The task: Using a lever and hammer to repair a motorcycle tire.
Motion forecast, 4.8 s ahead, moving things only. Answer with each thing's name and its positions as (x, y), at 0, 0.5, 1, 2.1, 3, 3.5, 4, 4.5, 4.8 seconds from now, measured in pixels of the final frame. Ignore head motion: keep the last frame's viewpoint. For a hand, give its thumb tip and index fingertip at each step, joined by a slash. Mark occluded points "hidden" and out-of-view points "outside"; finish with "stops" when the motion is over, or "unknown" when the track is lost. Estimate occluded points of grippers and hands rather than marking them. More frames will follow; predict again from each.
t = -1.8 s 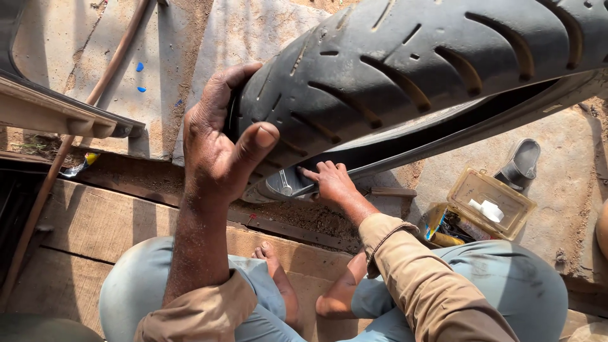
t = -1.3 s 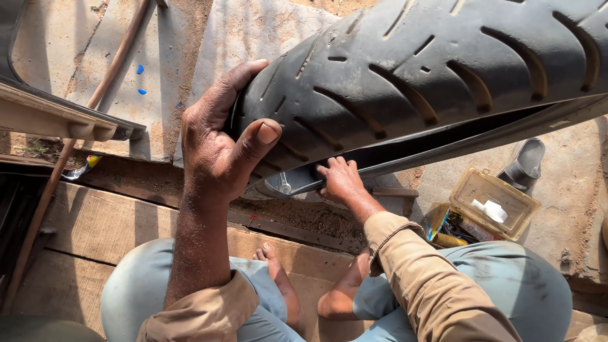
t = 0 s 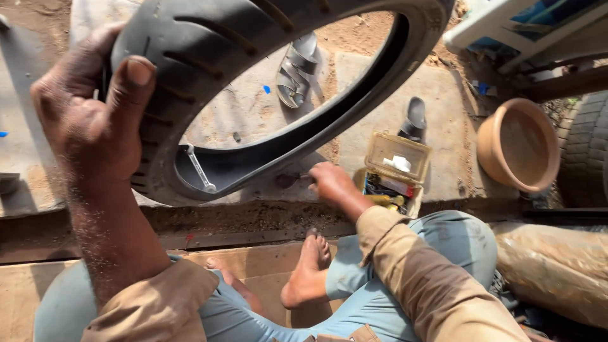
black motorcycle tire: (280, 85) (279, 98) (276, 86) (302, 108) (287, 78) (260, 49) (246, 51) (258, 50) (255, 50)
left hand: (142, 73)/(138, 32) (127, 86)/(143, 57) (137, 72)/(129, 57) (253, 108)/(164, 29) (240, 136)/(145, 40) (250, 130)/(158, 42) (246, 128)/(153, 32) (257, 130)/(169, 38) (251, 131)/(166, 39)
right hand: (309, 189)/(314, 179) (382, 193)/(382, 188) (365, 198)/(365, 199) (320, 275)/(317, 269) (273, 170)/(273, 185) (235, 185)/(234, 185) (237, 178)/(232, 182) (233, 188)/(234, 187) (234, 190)/(239, 180)

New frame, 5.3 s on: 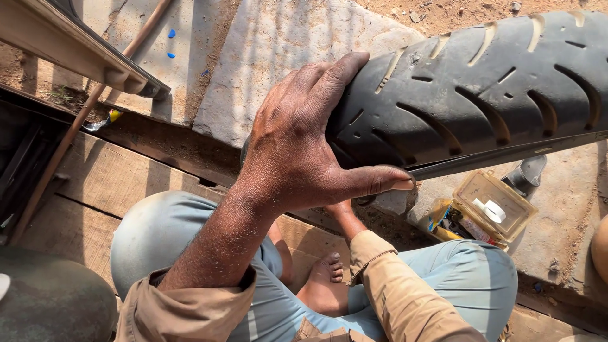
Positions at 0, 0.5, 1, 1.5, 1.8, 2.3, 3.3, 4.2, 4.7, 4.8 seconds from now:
black motorcycle tire: (461, 100) (464, 103) (463, 108) (472, 110) (472, 116) (472, 119) (469, 118) (469, 120) stops
left hand: (399, 182)/(361, 53) (399, 188)/(364, 56) (398, 187)/(366, 55) (396, 174)/(362, 44) (394, 149)/(363, 37) (385, 136)/(358, 38) (391, 141)/(361, 39) stops
right hand: (338, 171)/(319, 168) (326, 158)/(316, 156) (320, 159)/(317, 156) (316, 177)/(320, 174) (316, 178)/(314, 177) stops

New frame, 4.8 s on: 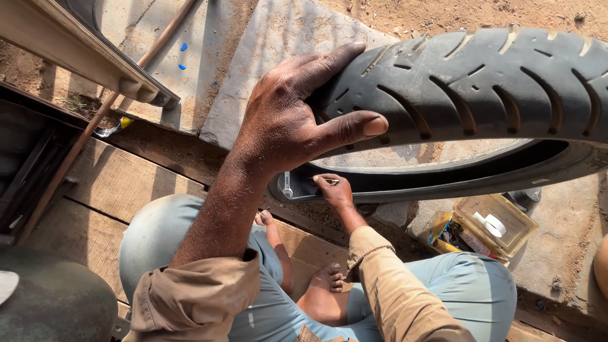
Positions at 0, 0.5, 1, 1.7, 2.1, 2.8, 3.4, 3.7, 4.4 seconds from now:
black motorcycle tire: (447, 114) (454, 116) (459, 125) (464, 119) (462, 121) (462, 107) (464, 114) stops
left hand: (378, 131)/(354, 45) (378, 137)/(356, 49) (373, 137)/(351, 53) (373, 131)/(350, 48) (377, 134)/(355, 48) (373, 115)/(344, 35) (382, 111)/(350, 35) stops
right hand: (315, 177)/(315, 177) (311, 179)/(312, 178) (312, 180)/(313, 180) (314, 178)/(315, 178) (312, 179)/(312, 179) (322, 182)/(321, 181) (317, 186)/(317, 186) (318, 186)/(317, 185) (327, 182)/(326, 182)

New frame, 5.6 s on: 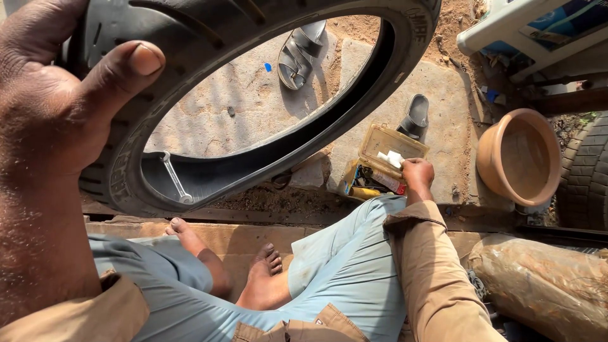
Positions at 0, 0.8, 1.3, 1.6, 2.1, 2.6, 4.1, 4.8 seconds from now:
black motorcycle tire: (257, 90) (263, 60) (256, 55) (245, 61) (222, 45) hidden (212, 45) (247, 45)
small dark rubber patch: hidden hidden hidden (269, 163) (219, 176) (220, 166) (211, 171) (210, 169)
left hand: (165, 63)/(141, 0) (164, 37)/outside (153, 42)/outside (155, 49)/outside (163, 75)/outside unknown
right hand: (400, 162)/(402, 162) (364, 171)/(361, 171) (366, 163)/(369, 160) (273, 164)/(274, 159) (224, 175)/(221, 168) (219, 164)/(224, 163) (219, 175)/(215, 168) (218, 175)/(213, 166)

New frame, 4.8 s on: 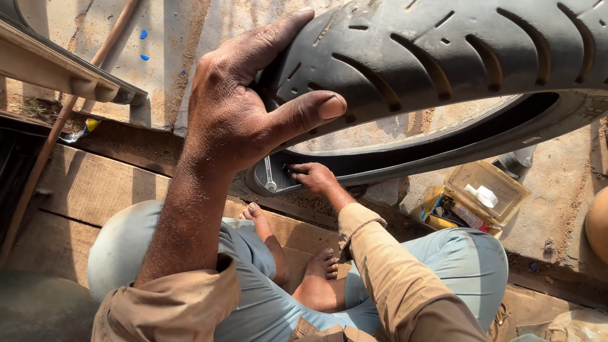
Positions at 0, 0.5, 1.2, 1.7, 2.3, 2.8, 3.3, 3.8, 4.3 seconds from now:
black motorcycle tire: (427, 84) (419, 83) (423, 81) (421, 81) (428, 90) (434, 105) (419, 104) (418, 115) (418, 114)
small dark rubber patch: (288, 170) hidden hidden hidden (371, 176) hidden hidden hidden hidden
left hand: (335, 114)/(301, 26) (346, 119)/(309, 21) (354, 119)/(313, 23) (354, 119)/(313, 20) (345, 106)/(313, 6) (337, 97)/(299, 6) (324, 73)/(292, 8) (335, 73)/(299, 8) (338, 78)/outside
right hand: (294, 177)/(290, 167) (288, 168)/(297, 162) (283, 168)/(295, 163) (282, 169)/(297, 163) (373, 174)/(374, 171) (393, 190)/(397, 191) (418, 183)/(421, 181) (444, 205)/(446, 202) (450, 198)/(449, 196)

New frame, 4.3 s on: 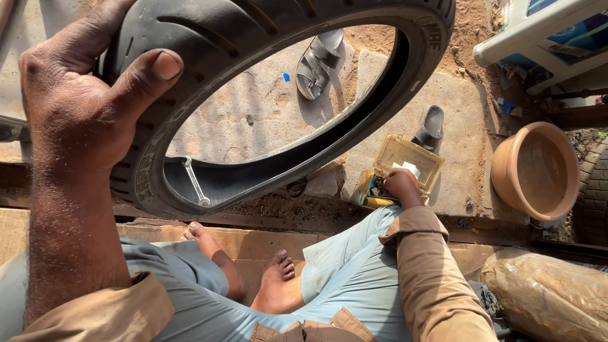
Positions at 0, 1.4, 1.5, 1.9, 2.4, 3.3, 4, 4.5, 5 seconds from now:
black motorcycle tire: (280, 95) (308, 77) (308, 81) (290, 77) (271, 76) (287, 79) (290, 78) (294, 71) (307, 74)
metal loop scraper with wooden handle: hidden (262, 180) (257, 181) (252, 195) (242, 181) (239, 176) stops
left hand: (183, 66)/outside (217, 99)/(170, 20) (222, 105)/(172, 20) (236, 138)/(175, 32) (231, 140)/(176, 33) (220, 145)/(169, 37) (225, 138)/(173, 31) (211, 97)/(145, 16) (181, 78)/(134, 1)
right hand: (385, 181)/(383, 180) (271, 191)/(278, 197) (266, 188)/(269, 195) (244, 190)/(243, 192) (258, 198)/(245, 180) (267, 190)/(240, 171) (268, 188)/(238, 170) (265, 193)/(237, 172) (270, 187)/(237, 168)

